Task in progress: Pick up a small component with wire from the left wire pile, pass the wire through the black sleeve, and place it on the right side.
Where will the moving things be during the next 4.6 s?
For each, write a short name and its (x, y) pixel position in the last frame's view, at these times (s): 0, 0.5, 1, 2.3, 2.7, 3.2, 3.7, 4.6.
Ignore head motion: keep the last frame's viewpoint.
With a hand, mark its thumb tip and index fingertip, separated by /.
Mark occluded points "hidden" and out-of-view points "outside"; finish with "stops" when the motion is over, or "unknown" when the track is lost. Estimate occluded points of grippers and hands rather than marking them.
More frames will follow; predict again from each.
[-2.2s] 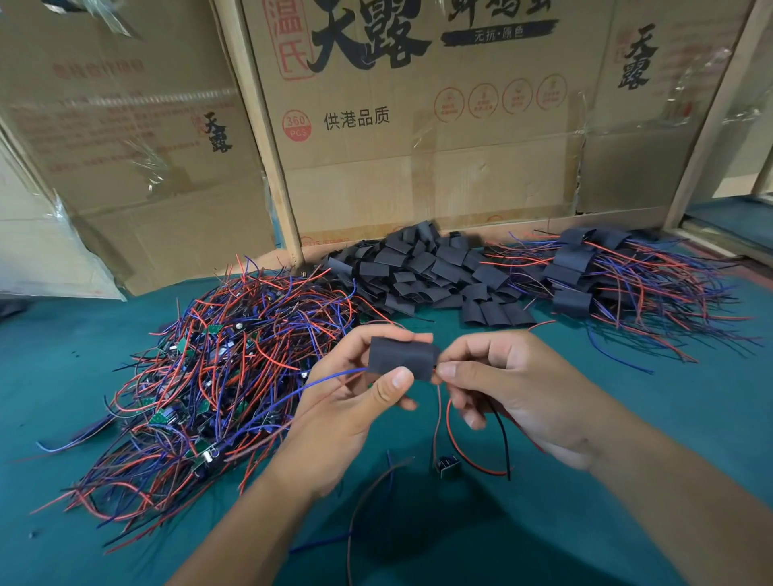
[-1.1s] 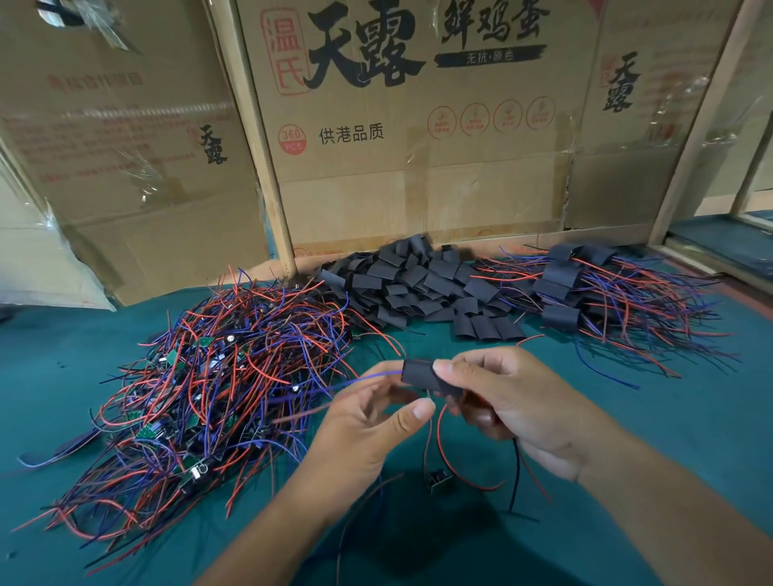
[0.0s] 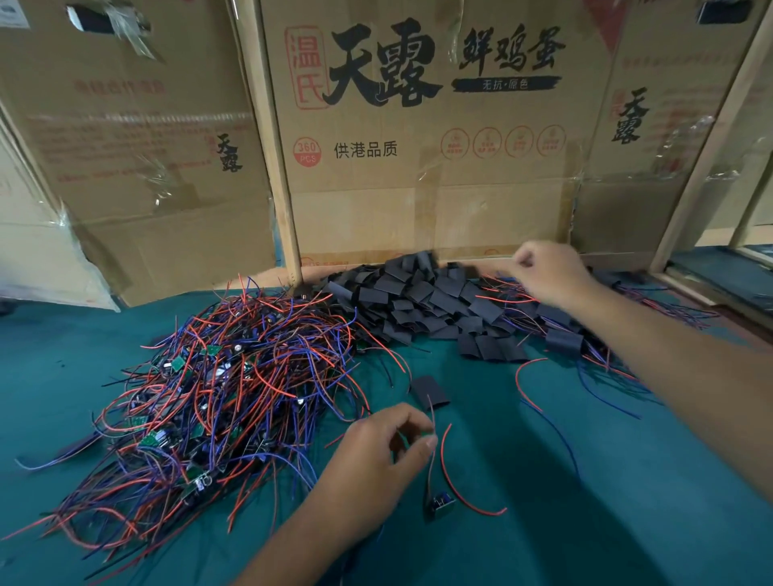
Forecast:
small circuit board with red, black and blue wires: hidden hidden hidden hidden (331, 385) (387, 376) (385, 374) (357, 362)
left hand: (434, 435)/(434, 439) (443, 461)/(422, 466) (447, 573)/(405, 519) (275, 439)/(246, 437) (332, 363)/(315, 392) (388, 380)/(374, 382) (373, 361)/(399, 356) (347, 354)/(371, 354)
right hand: (513, 265)/(511, 278) (295, 336)/(304, 349) (270, 404)/(295, 416) (392, 458)/(420, 456) (410, 386)/(430, 405) (386, 399)/(385, 402) (386, 391)/(388, 407) (409, 365)/(458, 373)

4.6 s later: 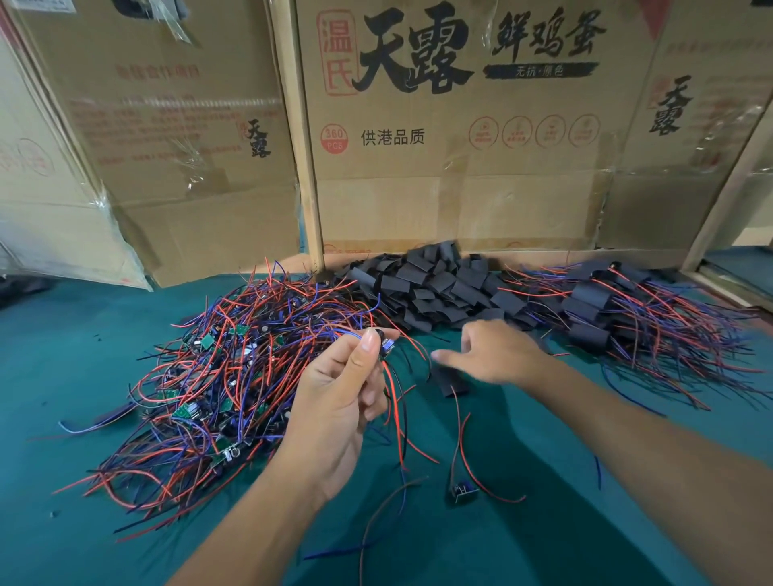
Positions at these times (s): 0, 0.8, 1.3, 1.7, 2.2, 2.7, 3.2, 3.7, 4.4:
small circuit board with red, black and blue wires: (385, 344) (326, 314) (305, 306) (309, 308) (303, 311) (301, 312) (307, 312) (405, 349) (437, 373)
black sleeve: (449, 378) (437, 409) (407, 439) (406, 428) (417, 420) (429, 411) (438, 404) (456, 391) (465, 389)
left hand: (376, 336)/(398, 337) (312, 304)/(335, 307) (284, 295)/(318, 296) (289, 298)/(324, 298) (286, 301)/(315, 303) (285, 301)/(307, 311) (291, 302)/(309, 317) (403, 351)/(406, 346) (439, 384)/(427, 368)
right hand: (431, 353)/(479, 363) (424, 435)/(433, 407) (394, 466)/(397, 440) (395, 455)/(398, 423) (406, 444)/(409, 414) (413, 428)/(422, 400) (420, 419)/(434, 396) (438, 402)/(444, 367) (451, 399)/(453, 353)

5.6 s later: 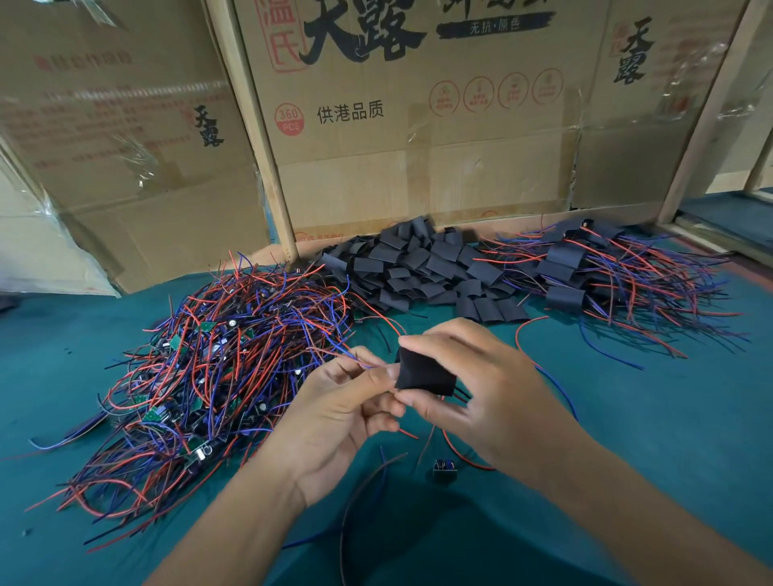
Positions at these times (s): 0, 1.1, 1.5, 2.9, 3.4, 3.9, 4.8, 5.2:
small circuit board with red, black and blue wires: (400, 372) (445, 352) (563, 192) hidden hidden hidden hidden hidden
black sleeve: (425, 372) (453, 352) (564, 191) hidden hidden hidden hidden hidden
left hand: (399, 377)/(386, 378) (415, 381)/(421, 363) (415, 377)/(417, 377) unknown
right hand: (406, 385)/(403, 343) (441, 350)/(433, 356) (551, 185)/(563, 191) (210, 330)/(209, 319) (244, 322)/(242, 306) (257, 287)/(254, 258) (403, 356)/(402, 343) (410, 353)/(405, 353)

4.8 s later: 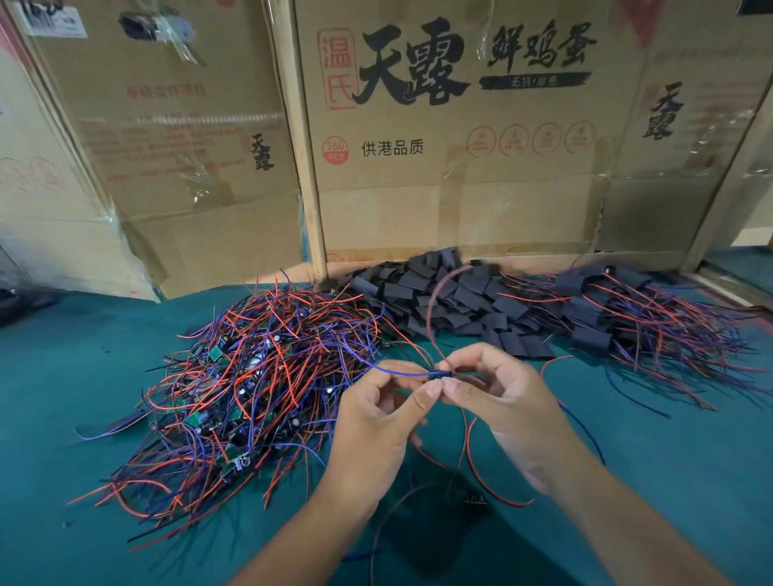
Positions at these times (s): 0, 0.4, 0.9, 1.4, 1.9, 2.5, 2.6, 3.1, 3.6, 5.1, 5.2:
small circuit board with blue, brown and black wires: (440, 376) (437, 382) (440, 382) (439, 385) (435, 383) (451, 402) (453, 401) (426, 384) (384, 348) (363, 340) (367, 341)
left hand: (440, 386)/(432, 379) (441, 389)/(439, 376) (437, 388)/(436, 376) (432, 398)/(429, 378) (433, 394)/(428, 361) (439, 414)/(438, 356) (443, 417)/(438, 353) (421, 392)/(419, 372) (380, 358)/(382, 343) (361, 338)/(375, 330) (365, 341)/(380, 332)
right hand: (442, 385)/(442, 373) (447, 383)/(443, 382) (453, 372)/(447, 374) (465, 363)/(460, 374) (445, 393)/(444, 381) (436, 405)/(460, 402) (440, 399)/(465, 404) (516, 351)/(512, 358) (534, 324)/(524, 326) (377, 395)/(392, 366) (393, 392)/(406, 377)

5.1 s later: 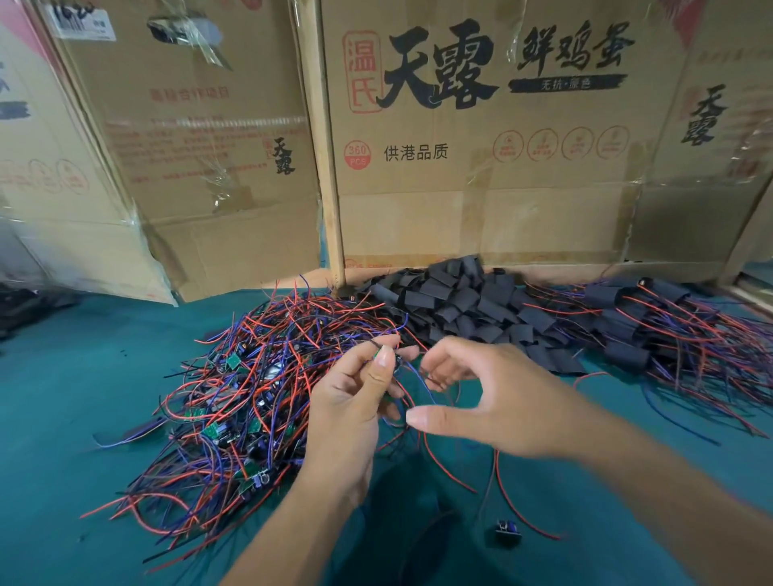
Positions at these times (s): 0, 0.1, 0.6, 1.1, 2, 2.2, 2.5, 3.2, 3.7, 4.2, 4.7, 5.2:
small circuit board with blue, brown and black wires: (391, 354) (395, 356) (402, 361) (382, 373) (321, 396) (318, 396) (316, 397) (345, 404) (319, 405) (322, 410) (361, 414) (382, 417)
black sleeve: hidden hidden hidden hidden hidden hidden hidden (461, 425) (480, 419) (474, 426) (475, 425) (490, 414)
left hand: (390, 353)/(403, 343) (394, 356)/(409, 346) (400, 360)/(410, 345) (442, 382)/(461, 384) (405, 366)/(428, 377) (400, 363)/(421, 373) (398, 364)/(420, 376) (431, 378)/(457, 393) (399, 364)/(428, 369) (407, 370)/(427, 375) (448, 386)/(469, 399) (466, 399)/(483, 422)
right hand: (410, 416)/(422, 383) (424, 411)/(437, 395) (452, 408)/(443, 417) (447, 403)/(434, 414) (481, 329)/(483, 347) (445, 331)/(479, 345) (461, 345)/(475, 352) (460, 424)/(437, 405) (475, 438)/(475, 404) (470, 445)/(469, 415) (464, 441)/(470, 421) (474, 419)/(472, 423)

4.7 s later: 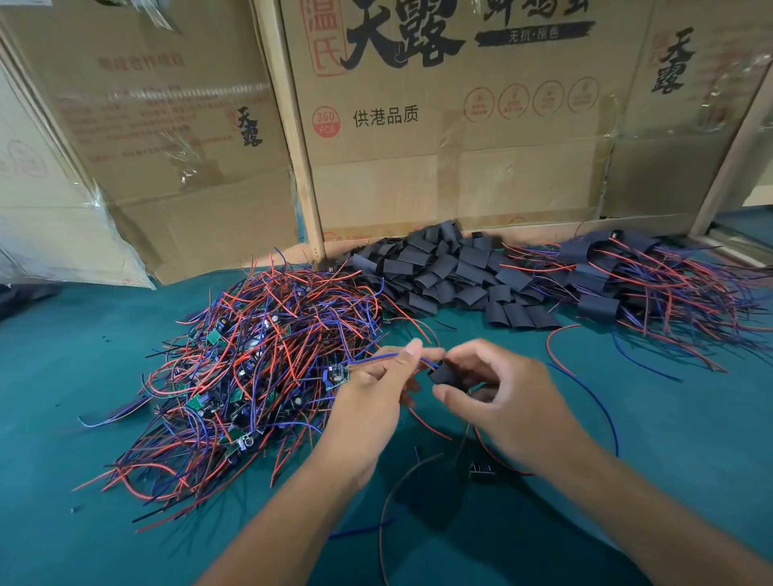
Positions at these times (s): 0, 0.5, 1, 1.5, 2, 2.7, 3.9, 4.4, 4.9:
small circuit board with blue, brown and black wires: (337, 373) (357, 375) (384, 368) (415, 384) (421, 381) (432, 377) (437, 377) (437, 379) (440, 386)
black sleeve: (448, 376) (461, 365) (475, 354) (464, 375) (461, 379) (461, 382) (458, 384) (460, 380) (454, 387)
left hand: (419, 341)/(441, 352) (437, 352)/(456, 373) (378, 347)/(395, 357) (407, 375)/(431, 368) (418, 390)/(429, 371) (432, 371)/(422, 366) (432, 370)/(427, 371) (429, 373)/(437, 377) (442, 391)/(442, 389)
right hand: (438, 392)/(443, 372) (447, 371)/(445, 374) (469, 357)/(459, 361) (453, 384)/(439, 356) (451, 394)/(444, 357) (445, 398)/(441, 376) (446, 398)/(442, 367) (450, 391)/(442, 370) (442, 399)/(439, 372)

